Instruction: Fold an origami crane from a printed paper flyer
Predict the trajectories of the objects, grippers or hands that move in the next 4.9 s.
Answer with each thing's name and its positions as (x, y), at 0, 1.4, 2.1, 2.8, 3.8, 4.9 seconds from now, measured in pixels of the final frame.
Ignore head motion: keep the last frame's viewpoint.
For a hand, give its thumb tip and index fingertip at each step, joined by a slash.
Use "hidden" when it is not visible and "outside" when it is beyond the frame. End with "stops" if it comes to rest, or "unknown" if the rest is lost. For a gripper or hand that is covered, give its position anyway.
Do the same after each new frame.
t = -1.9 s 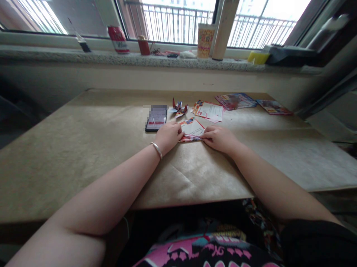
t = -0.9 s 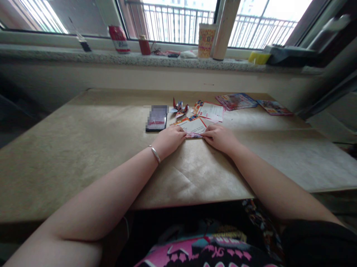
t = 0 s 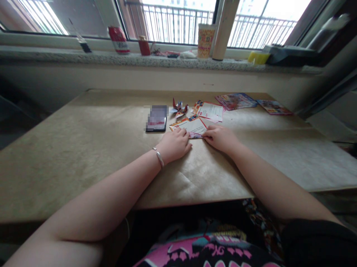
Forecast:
left hand: (192, 145)/(189, 136) (194, 146)/(197, 139) (195, 146)/(196, 139) (194, 147)/(196, 138) (194, 148)/(198, 138) (186, 141)/(188, 141)
right hand: (204, 137)/(202, 138) (208, 138)/(200, 140) (215, 137)/(210, 139) (220, 137)/(213, 139) (206, 139)/(199, 140) (206, 138)/(200, 140)

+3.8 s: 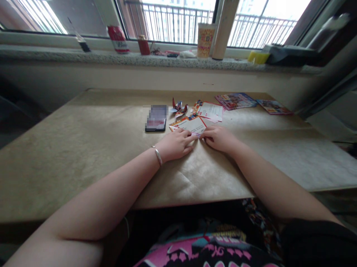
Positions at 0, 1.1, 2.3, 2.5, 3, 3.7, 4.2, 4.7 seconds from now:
left hand: (194, 148)/(198, 138) (186, 141)/(187, 141) (179, 138)/(173, 143) (184, 138)/(182, 138) (186, 137)/(182, 138) (191, 136)/(187, 138) stops
right hand: (206, 138)/(199, 140) (206, 138)/(199, 140) (206, 138)/(200, 140) (204, 138)/(199, 140) (198, 137)/(196, 138) (201, 139)/(200, 140) (210, 139)/(209, 139) (215, 138)/(215, 138)

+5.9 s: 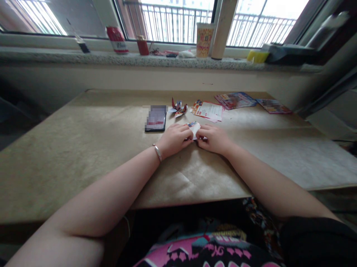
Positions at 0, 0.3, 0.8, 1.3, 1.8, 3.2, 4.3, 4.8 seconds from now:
folded printed paper flyer: (195, 130) (195, 131) (195, 132) (195, 131) (197, 131) (196, 134) (199, 130) (202, 132)
left hand: (193, 140)/(189, 140) (193, 142)/(188, 140) (193, 143)/(185, 140) (192, 144)/(183, 140) (190, 139)/(193, 141) (192, 148)/(194, 138) (189, 142)/(192, 139) (190, 147)/(195, 139)
right hand: (200, 140)/(199, 141) (201, 141)/(200, 142) (204, 141)/(203, 142) (204, 141)/(203, 142) (203, 138)/(200, 139) (201, 143)/(196, 138) (204, 141)/(203, 143) (208, 137)/(207, 139)

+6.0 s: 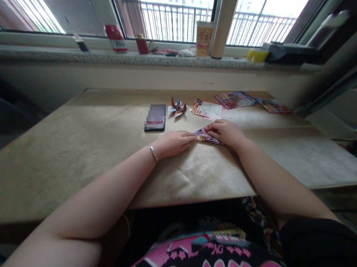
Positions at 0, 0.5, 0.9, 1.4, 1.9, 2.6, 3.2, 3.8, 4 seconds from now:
folded printed paper flyer: (205, 136) (199, 136) stops
left hand: (190, 145)/(198, 138) (191, 145)/(198, 141) (191, 143)/(195, 143) (192, 142)/(192, 142) (191, 146)/(195, 144) (192, 144)/(191, 145) stops
right hand: (208, 132)/(207, 131) (201, 136)/(201, 137) stops

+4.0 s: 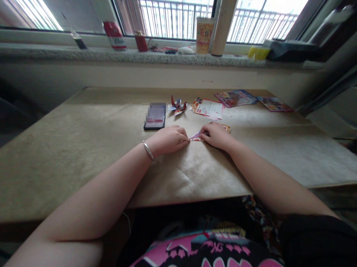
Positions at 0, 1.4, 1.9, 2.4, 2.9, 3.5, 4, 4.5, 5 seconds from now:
folded printed paper flyer: (198, 136) (198, 136) (197, 136) (197, 135) (195, 128) (198, 125) stops
right hand: (201, 136)/(201, 136) (199, 136)/(201, 137) (199, 136)/(201, 137) (194, 140)/(195, 135) (197, 137)/(193, 136) (200, 136)/(195, 138) (201, 135)/(195, 138) (201, 137)/(195, 138) (201, 138)/(195, 140)

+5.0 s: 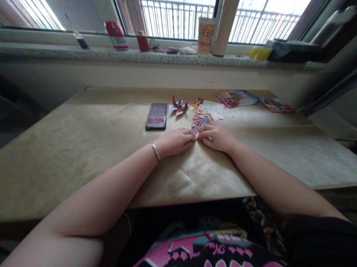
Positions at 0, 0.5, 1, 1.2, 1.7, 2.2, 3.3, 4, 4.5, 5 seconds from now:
folded printed paper flyer: (200, 125) (200, 125) (202, 125) (203, 125) (203, 126) (200, 127) (194, 134) (200, 132) (199, 130) (196, 132)
left hand: (192, 144)/(196, 142) (192, 144)/(196, 143) (191, 144)/(195, 143) (190, 144)/(193, 146) (190, 144)/(191, 147) (190, 143)/(191, 145) (190, 138)/(189, 138) (186, 138)/(183, 138) (186, 135)/(182, 136) (191, 137)/(188, 136)
right hand: (202, 139)/(197, 140) (207, 135)/(203, 136) (219, 128)/(215, 128) (221, 128)/(217, 128) (221, 127)/(219, 126) (208, 131)/(205, 129) (200, 136)/(198, 137) (210, 132)/(207, 134) (209, 132)/(207, 134) (203, 134)/(202, 135)

